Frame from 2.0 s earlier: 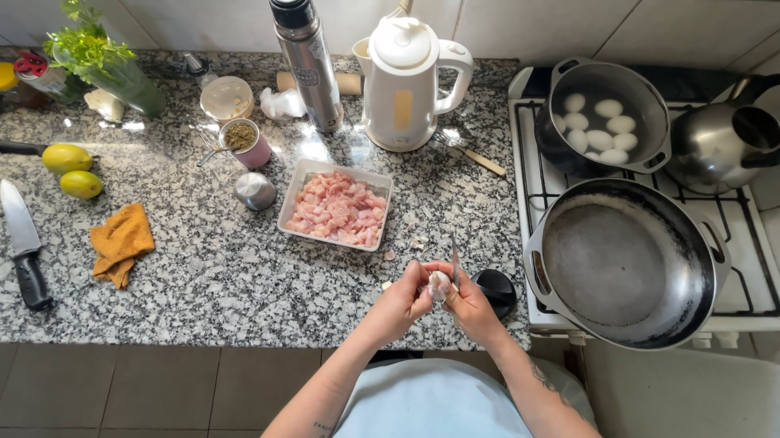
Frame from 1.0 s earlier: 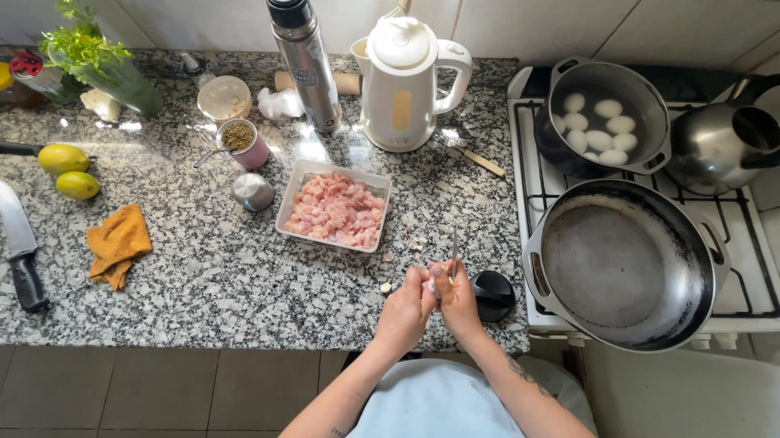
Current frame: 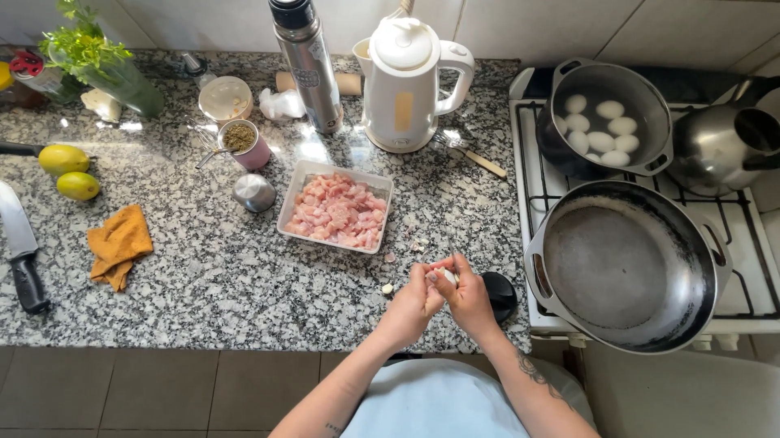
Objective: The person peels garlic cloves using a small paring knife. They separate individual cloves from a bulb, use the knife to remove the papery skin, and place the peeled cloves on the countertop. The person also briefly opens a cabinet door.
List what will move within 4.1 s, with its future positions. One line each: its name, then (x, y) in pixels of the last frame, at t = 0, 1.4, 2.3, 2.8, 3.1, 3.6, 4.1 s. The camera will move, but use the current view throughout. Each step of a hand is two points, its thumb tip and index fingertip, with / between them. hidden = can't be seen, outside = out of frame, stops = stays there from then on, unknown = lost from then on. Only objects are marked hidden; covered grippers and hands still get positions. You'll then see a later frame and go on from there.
small paring knife: (455, 262) (464, 254) (464, 226) (468, 233) (464, 242) (464, 252) (444, 250)
garlic bulb: (446, 277) (438, 276) (472, 233) (481, 228) stops
garlic clove with pinkish skin: hidden (431, 278) (426, 294) (423, 303) (423, 303) (419, 282) (413, 255)
left hand: (437, 289)/(436, 277) (434, 275)/(438, 265) (431, 306)/(430, 303) (416, 295)/(420, 266) (421, 270)/(431, 255) (427, 313)/(426, 304) (415, 257)/(421, 242)
right hand: (431, 275)/(436, 271) (441, 252)/(441, 264) (459, 241)/(468, 230) (467, 241)/(479, 231) (469, 253)/(473, 247) (472, 260)/(469, 258) (445, 264)/(444, 273)

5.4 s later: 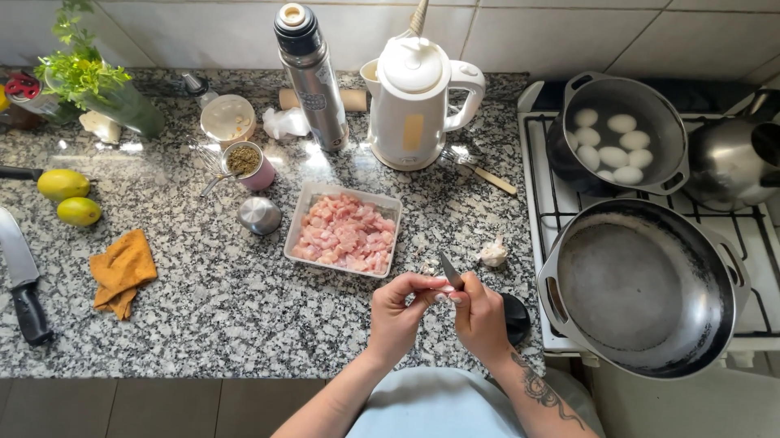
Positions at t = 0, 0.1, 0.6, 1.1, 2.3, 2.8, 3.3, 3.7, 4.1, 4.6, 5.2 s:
small paring knife: (455, 277) (454, 279) (458, 275) (452, 278) (437, 281) (438, 279) (446, 274) (448, 271) (451, 269) (457, 245) (443, 273)
garlic clove with pinkish skin: (446, 288) (446, 290) (447, 288) (440, 285) (432, 293) (434, 290) (439, 284) (440, 283) (428, 277) (414, 265) (432, 281)
left hand: (441, 291)/(442, 284) (440, 292)/(441, 285) (450, 300)/(442, 285) (438, 289)/(437, 265) (435, 289)/(431, 272) (438, 290)/(429, 277) (446, 291)/(436, 272) (441, 284)/(435, 270) (437, 286)/(432, 272) (420, 271)/(415, 253) (435, 284)/(432, 271)
right hand: (457, 295)/(455, 295) (456, 295)/(455, 297) (459, 291)/(457, 295) (456, 292)/(461, 300) (428, 300)/(446, 300) (440, 295)/(452, 299) (451, 284)/(454, 297) (452, 284)/(458, 295) (454, 284)/(461, 299) (456, 256)/(462, 263) (439, 288)/(453, 294)

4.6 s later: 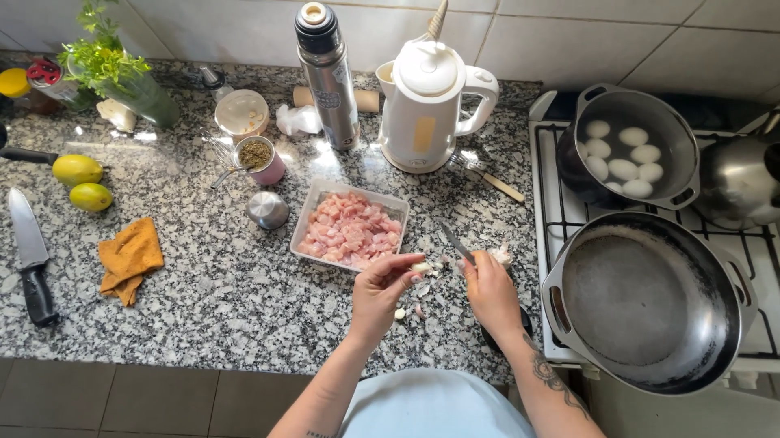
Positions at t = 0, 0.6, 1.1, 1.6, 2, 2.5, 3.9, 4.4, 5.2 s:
small paring knife: (463, 249) (448, 277) (448, 274) (448, 274) (444, 280) (444, 283) (439, 278) (445, 272) (458, 245)
garlic clove with pinkish skin: (420, 266) (437, 284) (438, 283) (438, 283) (437, 287) (439, 293) (435, 289) (427, 276) (424, 268)
left hand: (426, 273)/(422, 254) (441, 286)/(438, 274) (441, 288)/(439, 276) (443, 289)/(438, 273) (442, 286)/(435, 282) (443, 298)/(432, 292) (443, 289)/(428, 286) (437, 279)/(435, 265) (430, 270)/(426, 255)
right hand: (461, 261)/(467, 268) (444, 291)/(458, 298) (448, 289)/(457, 299) (453, 285)/(457, 304) (447, 288)/(462, 306) (451, 294)/(473, 311) (444, 283)/(472, 309) (451, 275)/(465, 311) (460, 256)/(466, 257)

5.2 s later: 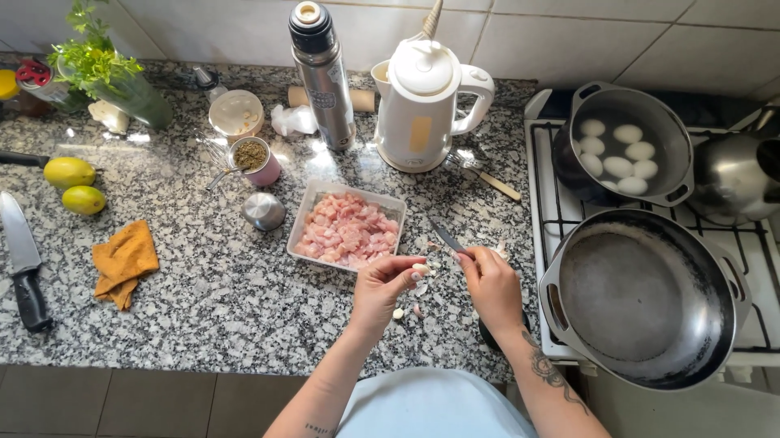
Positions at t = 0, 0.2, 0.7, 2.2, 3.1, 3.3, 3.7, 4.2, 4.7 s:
small paring knife: (455, 245) (462, 251) (444, 273) (446, 263) (464, 269) (467, 252) (464, 272) (504, 315) (472, 306)
garlic clove with pinkish skin: (420, 268) (421, 269) (434, 282) (388, 308) hidden hidden hidden hidden hidden
left hand: (427, 270)/(423, 255) (428, 272)/(424, 257) (438, 284)/(433, 270) (387, 319)/(386, 302) (451, 272)/(455, 270) (438, 267)/(433, 263) (462, 277)/(459, 266) (432, 260)/(444, 253) (395, 320)/(395, 317)
right hand: (457, 256)/(463, 256) (458, 263)/(466, 249) (441, 286)/(453, 294) (443, 277)/(446, 267) (452, 273)/(458, 278) (454, 273)/(463, 257) (474, 286)/(471, 279) (508, 323)/(508, 314) (454, 337)/(468, 333)

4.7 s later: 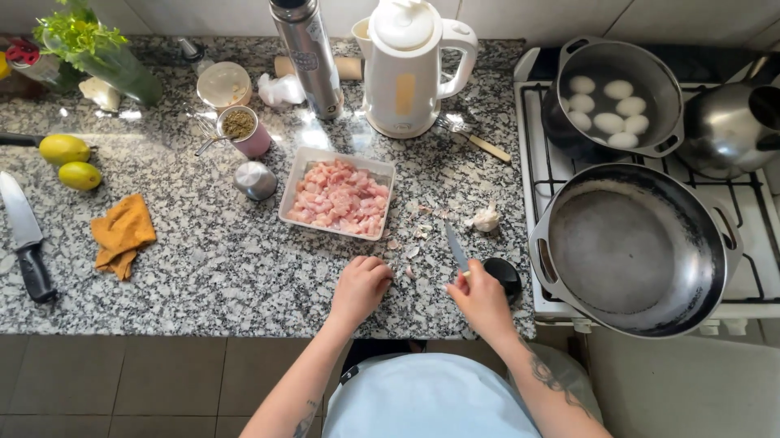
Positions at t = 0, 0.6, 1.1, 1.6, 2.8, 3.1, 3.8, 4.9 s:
small paring knife: (462, 262) (459, 242) (501, 232) (449, 235) (456, 241) (446, 239) (443, 239) (434, 232)
small white garlic clove: (389, 279) (415, 264) (448, 246) (439, 243) (447, 254) (438, 248) (436, 247) (426, 236)
left hand: (388, 281)/(387, 278) (403, 243)/(392, 261) (453, 245)/(450, 229) (429, 238)/(437, 229) (441, 250)/(442, 237) (435, 241)/(445, 244) (433, 241)/(437, 234) (420, 237)/(420, 229)
right hand: (445, 292)/(459, 287) (436, 265)/(452, 265) (451, 252)/(488, 252) (446, 253)/(453, 250) (459, 252)/(463, 264) (454, 253)/(457, 260) (449, 250)/(456, 257) (435, 247)/(446, 248)

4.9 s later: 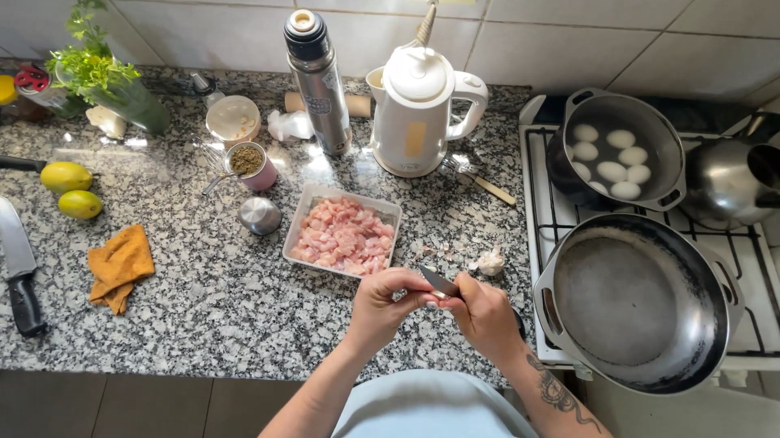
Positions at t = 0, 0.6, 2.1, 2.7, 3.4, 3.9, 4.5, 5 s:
small paring knife: (445, 286) (450, 279) (445, 254) (446, 289) stops
small white garlic clove: (439, 294) (443, 293) (419, 275) (438, 297) (440, 302) stops
left hand: (434, 297)/(434, 289) (444, 300)/(440, 287) (425, 280)/(423, 262) (435, 303)/(433, 292) (440, 304)/(437, 295) (444, 316)/(427, 309) (445, 320)/(427, 309) (447, 311)/(441, 298)
right hand: (447, 304)/(456, 302) (455, 295)/(465, 305) (453, 257)/(466, 286) (449, 304)/(457, 308) (451, 306)/(459, 318) (454, 309)/(466, 321) stops

